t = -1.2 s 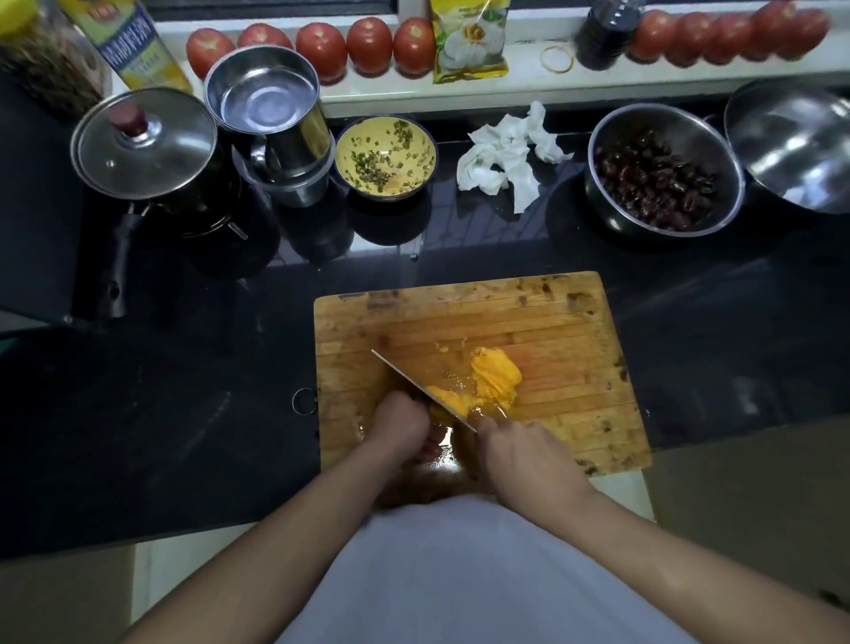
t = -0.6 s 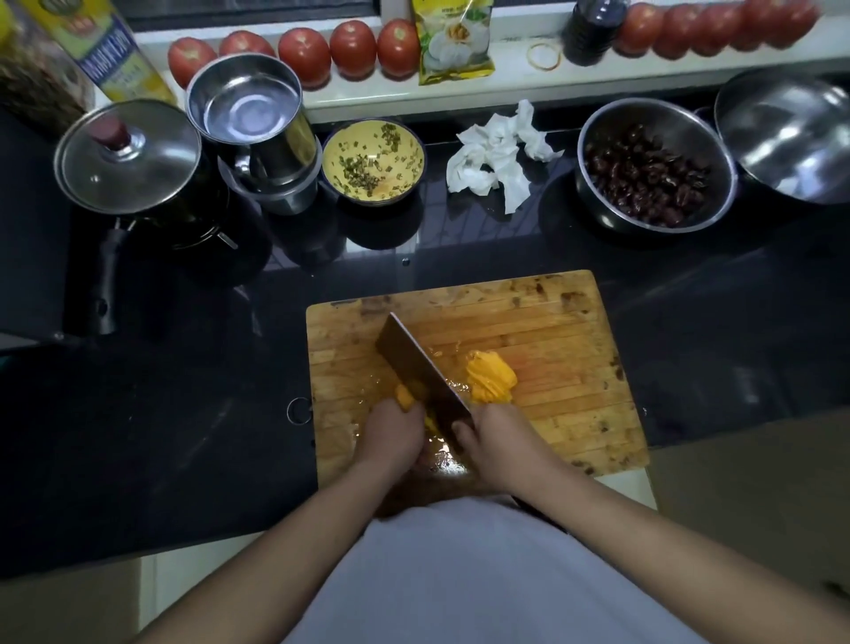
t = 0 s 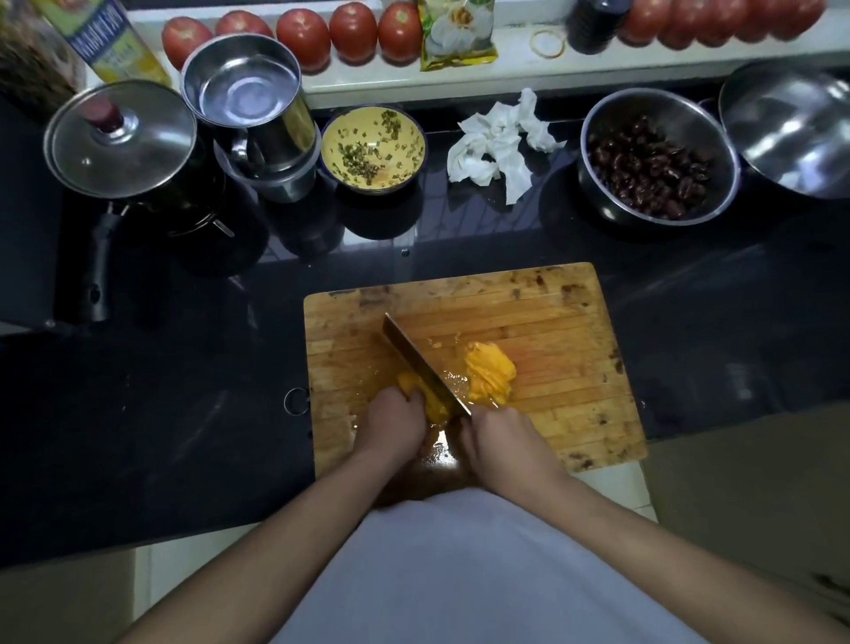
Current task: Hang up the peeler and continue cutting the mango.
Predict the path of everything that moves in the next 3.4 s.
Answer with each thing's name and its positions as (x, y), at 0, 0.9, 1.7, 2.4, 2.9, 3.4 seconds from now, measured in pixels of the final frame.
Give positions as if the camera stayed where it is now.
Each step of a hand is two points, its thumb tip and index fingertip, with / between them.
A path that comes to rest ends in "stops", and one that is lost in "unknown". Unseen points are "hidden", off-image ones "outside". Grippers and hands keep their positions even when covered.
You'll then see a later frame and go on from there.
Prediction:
steel cleaver: (425, 365) (419, 369) (438, 373) (548, 326) (540, 319) (541, 324)
peeled mango piece: (422, 396) (418, 390) (412, 383) (403, 385) stops
left hand: (417, 385)/(423, 420) (417, 374)/(409, 403) (396, 379)/(412, 401) (389, 371)/(371, 382) (406, 413)/(376, 404) (423, 454)/(405, 424)
right hand: (467, 416)/(474, 426) (470, 428)/(467, 436) (482, 430)/(489, 442) (578, 384)/(583, 390) (585, 365)/(575, 372) (581, 394)/(574, 351)

